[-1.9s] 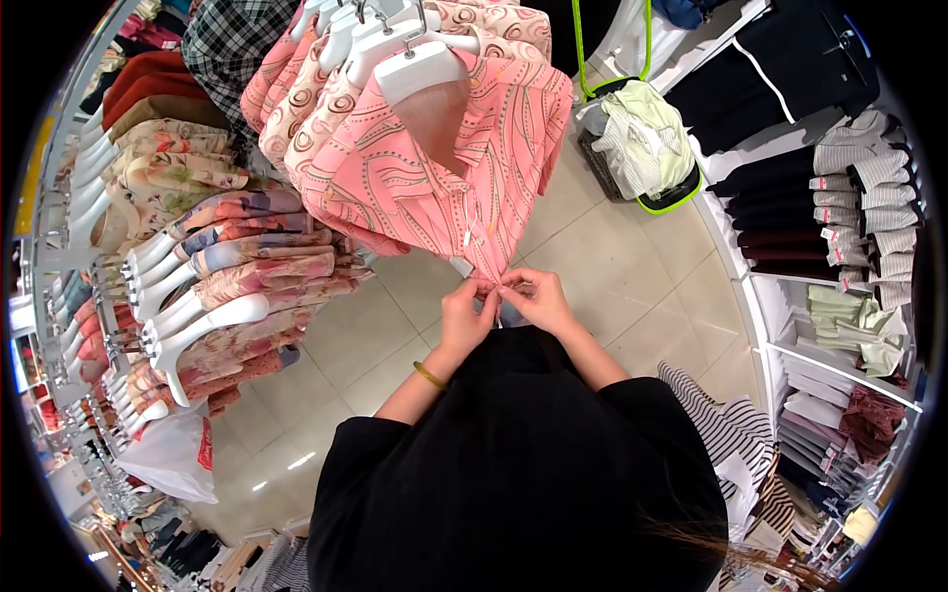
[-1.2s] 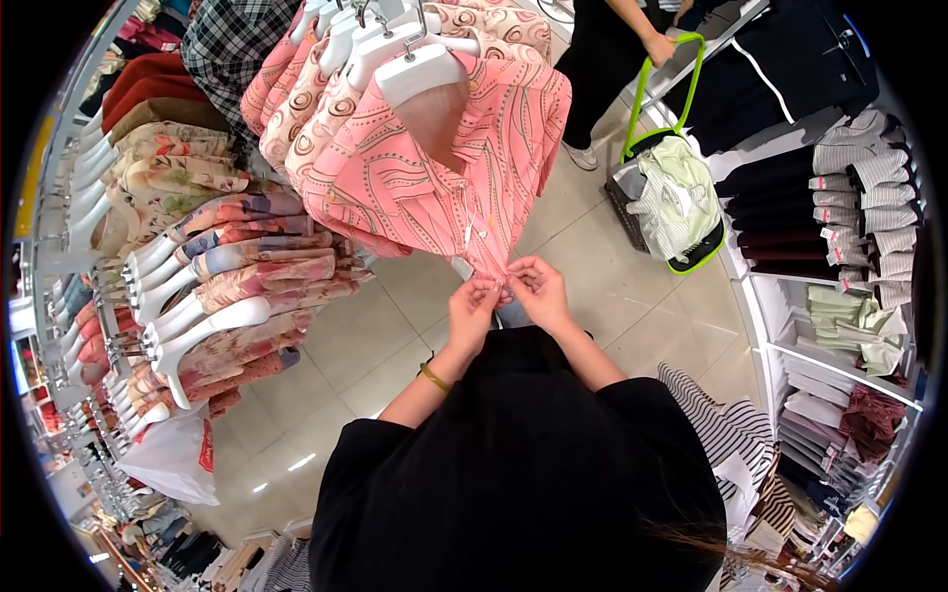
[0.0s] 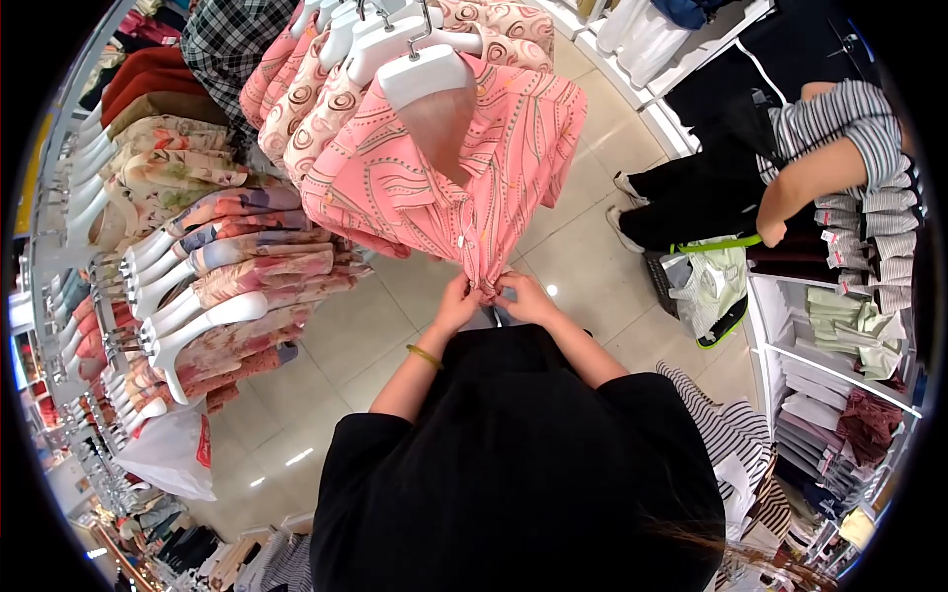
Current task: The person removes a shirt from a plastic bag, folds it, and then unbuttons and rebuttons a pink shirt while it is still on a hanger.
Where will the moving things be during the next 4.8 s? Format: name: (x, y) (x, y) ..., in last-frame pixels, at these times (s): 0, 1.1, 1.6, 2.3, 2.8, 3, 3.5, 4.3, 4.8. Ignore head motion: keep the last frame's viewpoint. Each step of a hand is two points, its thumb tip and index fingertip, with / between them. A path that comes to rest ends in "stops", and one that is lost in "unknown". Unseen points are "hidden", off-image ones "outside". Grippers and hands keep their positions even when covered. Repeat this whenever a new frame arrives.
left hand: (478, 290)/(487, 275) (491, 323)/(493, 308) (485, 298)/(489, 296) (503, 297)/(497, 288) (501, 292)/(501, 290) (505, 296)/(501, 295) (504, 300)/(502, 298) (506, 292)/(505, 292) (500, 292)/(505, 293)
right hand: (497, 301)/(495, 292) (493, 314)/(494, 300) (507, 292)/(503, 287) (522, 279)/(523, 273) (515, 292)/(516, 286) stops

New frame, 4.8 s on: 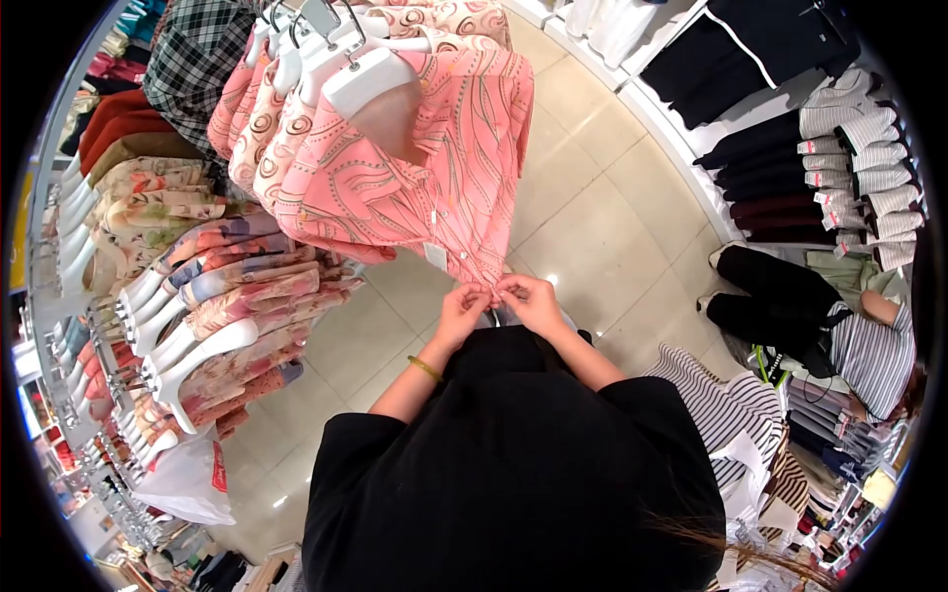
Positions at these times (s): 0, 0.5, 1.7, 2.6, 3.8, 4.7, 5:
left hand: (485, 293)/(491, 293) (493, 291)/(490, 290) (502, 291)/(499, 280) (471, 291)/(474, 267) (505, 283)/(503, 272) (504, 296)/(498, 282) (506, 294)/(497, 288)
right hand: (503, 293)/(500, 286) (500, 290)/(498, 282) (506, 285)/(507, 278) (493, 299)/(493, 290) (519, 288)/(521, 283) (520, 293)/(517, 287) (513, 294)/(514, 290)

